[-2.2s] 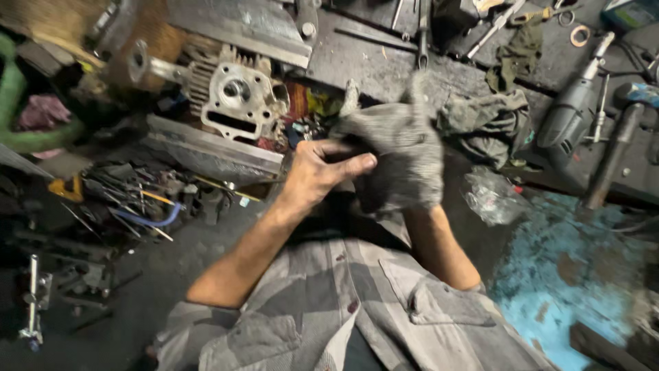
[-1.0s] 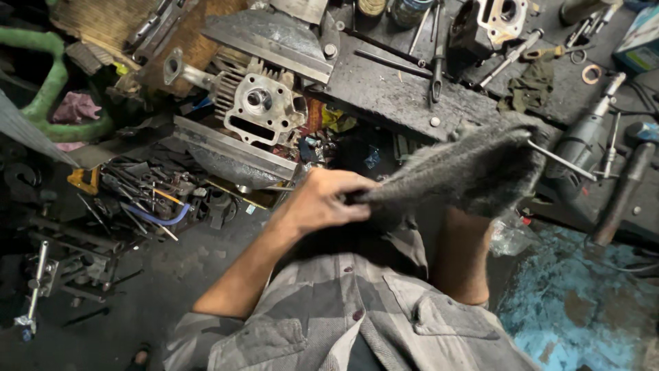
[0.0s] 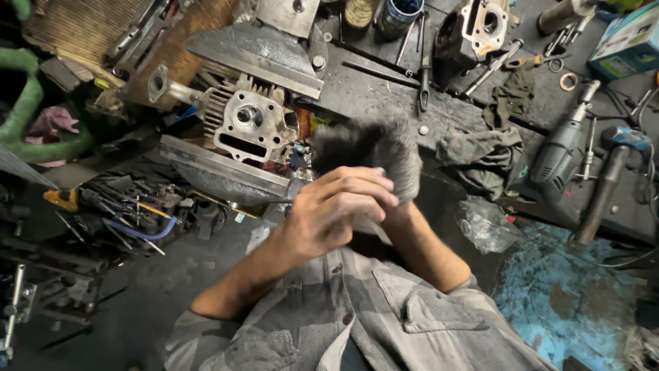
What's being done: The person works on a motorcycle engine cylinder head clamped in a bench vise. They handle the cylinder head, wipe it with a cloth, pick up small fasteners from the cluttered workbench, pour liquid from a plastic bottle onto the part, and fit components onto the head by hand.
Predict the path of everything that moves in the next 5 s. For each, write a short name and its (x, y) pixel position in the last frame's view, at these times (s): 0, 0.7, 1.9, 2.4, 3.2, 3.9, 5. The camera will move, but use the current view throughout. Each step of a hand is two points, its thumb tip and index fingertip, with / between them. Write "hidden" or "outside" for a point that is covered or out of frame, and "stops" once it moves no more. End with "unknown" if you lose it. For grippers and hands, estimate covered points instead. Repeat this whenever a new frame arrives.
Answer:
grey knitted cloth: (376, 153) (383, 143) (322, 150) (351, 124) (357, 169) (358, 155) (374, 178)
left hand: (368, 214)/(372, 203) (318, 149)/(341, 130) (326, 178)/(352, 174) (328, 197)/(341, 188) (333, 207)/(344, 196) (325, 220)/(316, 199) (355, 228)/(343, 206)
right hand: (315, 140)/(319, 119) (389, 133)/(388, 126) (275, 160)/(278, 128) (305, 97)/(290, 88) (311, 122)/(286, 111) (297, 141)/(292, 139) (321, 139)/(313, 122)

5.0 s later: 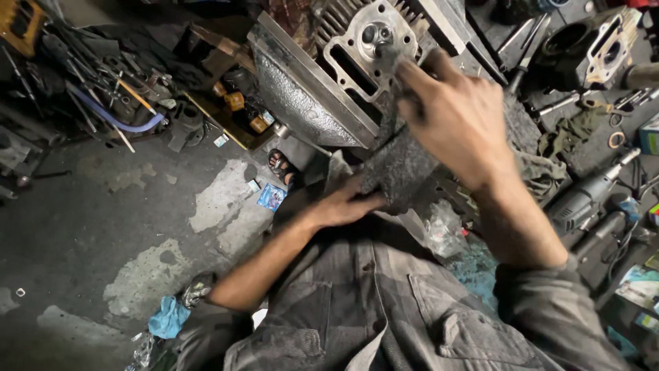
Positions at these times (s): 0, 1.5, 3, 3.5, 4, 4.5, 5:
grey knitted cloth: (402, 160) (377, 121) (599, 132) stops
steel engine valve: hidden hidden hidden (396, 97) (402, 27) (393, 33) (384, 38)
left hand: (382, 205)/(370, 177) (352, 196)/(354, 174) outside (387, 133)/(402, 119) (310, 113)/(297, 115) (332, 130)/(324, 124) (416, 194)/(415, 184)
right hand: (418, 103)/(416, 78) (389, 76)/(384, 27) (498, 105)/(510, 65) (392, 102)/(389, 87) (418, 25)/(433, 10) (404, 65)/(393, 54) (439, 51)/(392, 47)

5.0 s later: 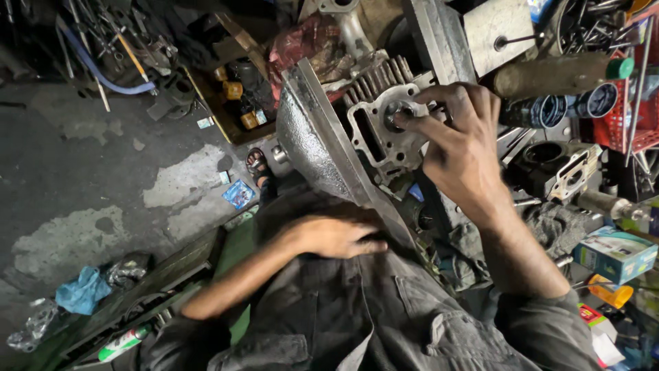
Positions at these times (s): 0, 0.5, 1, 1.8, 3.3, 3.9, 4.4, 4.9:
finned cylinder head with intake pipe: (389, 122) (389, 122) (387, 117) (377, 111) (373, 188) outside hidden hidden
steel engine valve: (399, 115) (395, 119) (394, 122) (394, 122) (390, 196) hidden hidden hidden
steel vise handle rod: hidden hidden (300, 181) (296, 235) stops
left hand: (384, 253)/(385, 240) (349, 197)/(340, 177) (339, 229)/(335, 219) (238, 138)/(236, 115) (366, 273)/(299, 144) (654, 286)/(639, 270) unknown
right hand: (441, 141)/(404, 125) (443, 163)/(417, 133) (412, 154)/(386, 129) (398, 147)/(381, 126) (466, 292)/(403, 177) outside unknown

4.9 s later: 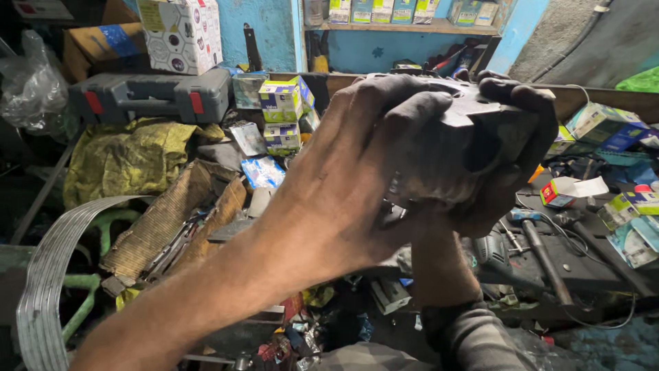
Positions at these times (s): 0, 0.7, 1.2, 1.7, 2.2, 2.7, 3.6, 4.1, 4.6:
finned cylinder head with intake pipe: (458, 139) (437, 149) (452, 151) (446, 155) (454, 156) (463, 157) (454, 165) (439, 159) (364, 225)
left hand: (417, 225)/(418, 110) (409, 218)/(425, 101) (395, 195)/(421, 113) (414, 186)/(438, 103) (425, 214)/(442, 102) (413, 200)/(427, 115) (437, 245)/(423, 119) (415, 241)/(421, 118) (309, 242)/(335, 210)
right hand: (513, 180)/(514, 95) (502, 180)/(491, 103) (501, 174)/(495, 110) (501, 168)/(486, 112) (507, 173)/(489, 115) (507, 174)/(497, 118) (491, 172)/(469, 134) (485, 180)/(487, 137) (423, 248)/(442, 186)

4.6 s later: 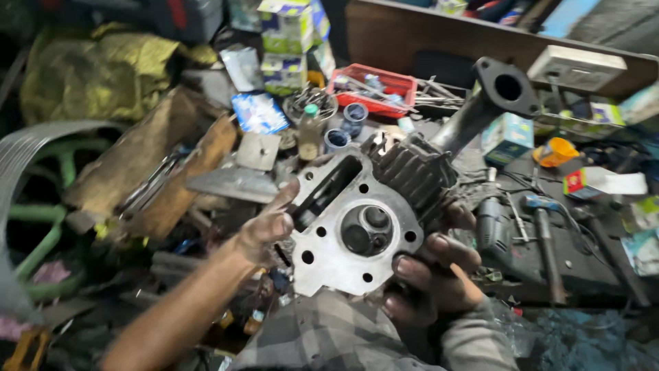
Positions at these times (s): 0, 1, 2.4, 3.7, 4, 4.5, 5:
finned cylinder head with intake pipe: (362, 218) (307, 252) (243, 240) (252, 237) stops
steel engine valve: (356, 238) (316, 263) hidden hidden hidden hidden hidden
steel vise handle rod: (171, 306) (171, 306) (171, 306) (202, 322) (236, 332) (179, 314) (251, 330)
sliding steel vise jaw: (203, 291) (203, 291) (222, 287) (206, 284) (242, 290) (232, 287) (222, 289)
left hand: (291, 224)/(332, 181) (273, 265)/(262, 208) (137, 362)/(142, 357) (239, 356)/(252, 351) (273, 293)/(277, 289) (77, 307)/(103, 279) (326, 325)/(317, 325)
right hand: (437, 278)/(486, 198) (335, 299)/(319, 270) (276, 275)/(273, 254) (283, 263)/(287, 252) stops

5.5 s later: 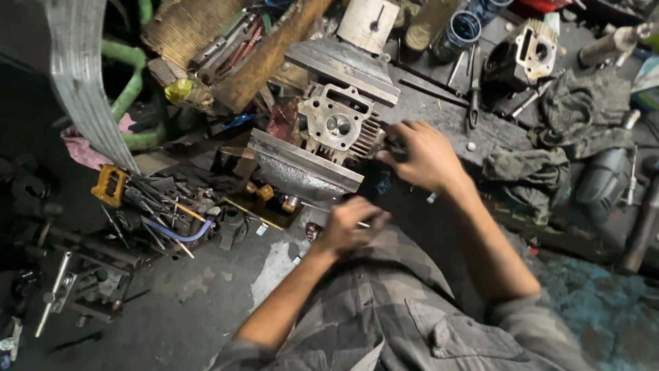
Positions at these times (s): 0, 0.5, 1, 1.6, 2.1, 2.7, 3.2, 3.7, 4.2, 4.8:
steel vise handle rod: (327, 211) (343, 216) stops
left hand: (387, 214)/(379, 215) (323, 102)/(288, 89) (320, 105)/(309, 123) (312, 108)/(300, 122) (309, 116)/(277, 98) (312, 110)/(295, 122) (307, 112)/(281, 105) (311, 109)/(292, 111) (311, 105)/(302, 108) (315, 103)/(298, 103)
right hand: (380, 158)/(390, 137) (377, 143)/(374, 133) (345, 137)/(335, 118) (372, 139)/(372, 125) (394, 135)/(404, 124) (344, 140)/(338, 122) (427, 114)/(430, 108) (357, 147)/(340, 122) (349, 132)/(330, 106) (340, 130)/(325, 116)

